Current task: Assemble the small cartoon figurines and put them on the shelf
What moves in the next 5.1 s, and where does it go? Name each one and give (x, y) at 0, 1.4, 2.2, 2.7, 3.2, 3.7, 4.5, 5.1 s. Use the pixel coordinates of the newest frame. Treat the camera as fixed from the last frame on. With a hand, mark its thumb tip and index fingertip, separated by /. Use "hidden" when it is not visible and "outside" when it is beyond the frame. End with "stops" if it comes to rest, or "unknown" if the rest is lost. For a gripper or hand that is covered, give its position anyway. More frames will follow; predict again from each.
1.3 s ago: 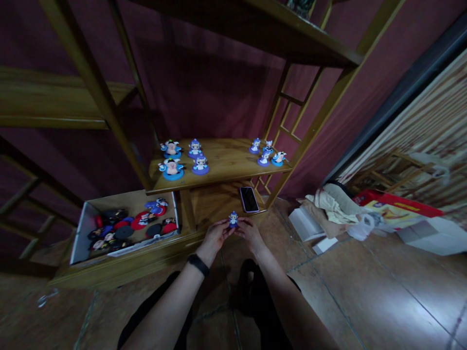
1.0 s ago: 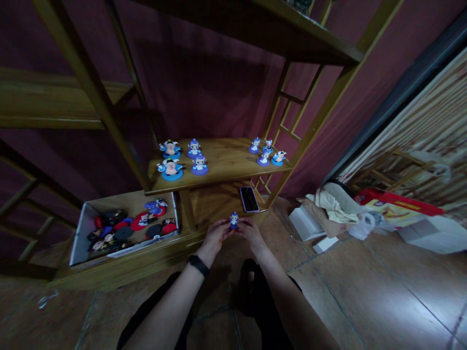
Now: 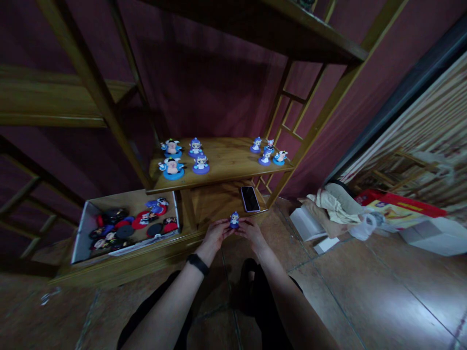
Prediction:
purple cartoon figurine with round base: (234, 221) (234, 220) (237, 219) (247, 221) (248, 222) (236, 219) stops
left hand: (232, 223)/(230, 220) (233, 222)/(229, 218) (237, 226)/(238, 216) (234, 231)/(243, 218) (234, 232)/(243, 218) (238, 226)/(237, 217) (239, 224)/(237, 219) (239, 225)/(234, 221)

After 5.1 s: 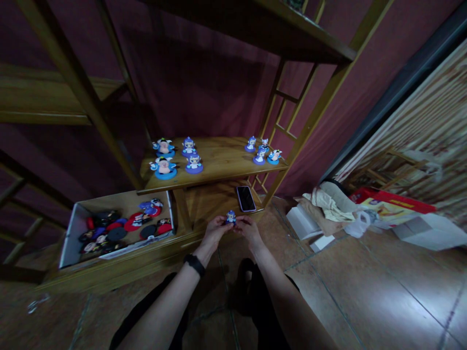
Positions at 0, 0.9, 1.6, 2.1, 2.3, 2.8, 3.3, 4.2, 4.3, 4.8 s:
purple cartoon figurine with round base: (231, 218) (230, 225) (230, 241) (223, 255) (223, 255) (225, 251) (226, 252) (232, 252) stops
left hand: (234, 225)/(230, 220) (228, 228)/(225, 226) (227, 245)/(225, 239) (222, 258)/(219, 253) (220, 258)/(215, 248) (225, 255)/(222, 252) (226, 253)/(224, 250) (230, 259)/(228, 246) (229, 259)/(227, 246) (227, 252)/(222, 242)
right hand: (236, 221)/(237, 221) (235, 225)/(236, 224) (235, 245)/(236, 243) (229, 258)/(232, 255) (228, 265)/(231, 255) (232, 259)/(233, 251) stops

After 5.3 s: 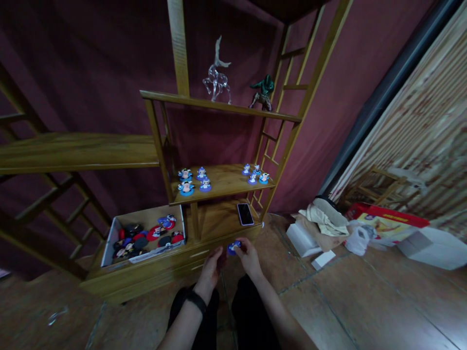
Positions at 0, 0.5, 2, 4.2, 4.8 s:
purple cartoon figurine with round base: (233, 248) (226, 172) (216, 173) stops
left hand: (224, 251)/(223, 247) (223, 250)/(224, 248) (223, 249)/(224, 250) (173, 226)/(171, 224) (166, 230)/(167, 228)
right hand: (236, 246)/(237, 239) (227, 172)/(225, 166) (222, 175)/(220, 167) (208, 250)/(204, 251) (188, 245)/(186, 242)

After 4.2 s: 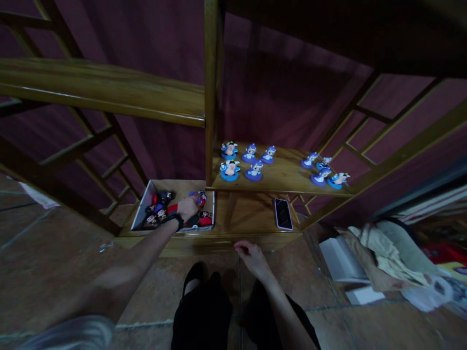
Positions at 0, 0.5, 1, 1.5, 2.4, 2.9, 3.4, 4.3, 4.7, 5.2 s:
purple and white cartoon figurine: hidden (189, 208) (191, 217) (212, 225) (253, 241) (279, 231) (277, 228) stops
round purple figurine base: hidden (186, 210) (182, 218) (177, 213) (214, 256) (262, 233) (269, 231) (268, 233) (267, 232) (268, 227)
left hand: (202, 204)/(201, 202) (195, 212)/(196, 208) (190, 221)/(192, 215) (183, 219)/(185, 213) (229, 235)/(230, 238) (265, 237)/(264, 231) (270, 233)/(268, 231) stops
right hand: (237, 249)/(233, 248) (217, 240)/(215, 233) (196, 222)/(200, 214) unknown

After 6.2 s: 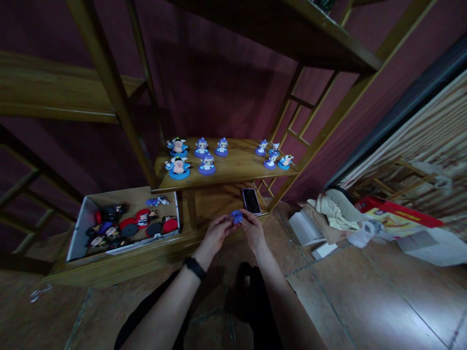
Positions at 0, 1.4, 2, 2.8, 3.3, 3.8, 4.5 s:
right hand: (241, 220)/(241, 212) (238, 222)/(239, 217) (239, 226)/(240, 221) (241, 222)/(240, 219) (241, 221)/(241, 214) (240, 219)/(239, 216) (237, 221)/(239, 218)

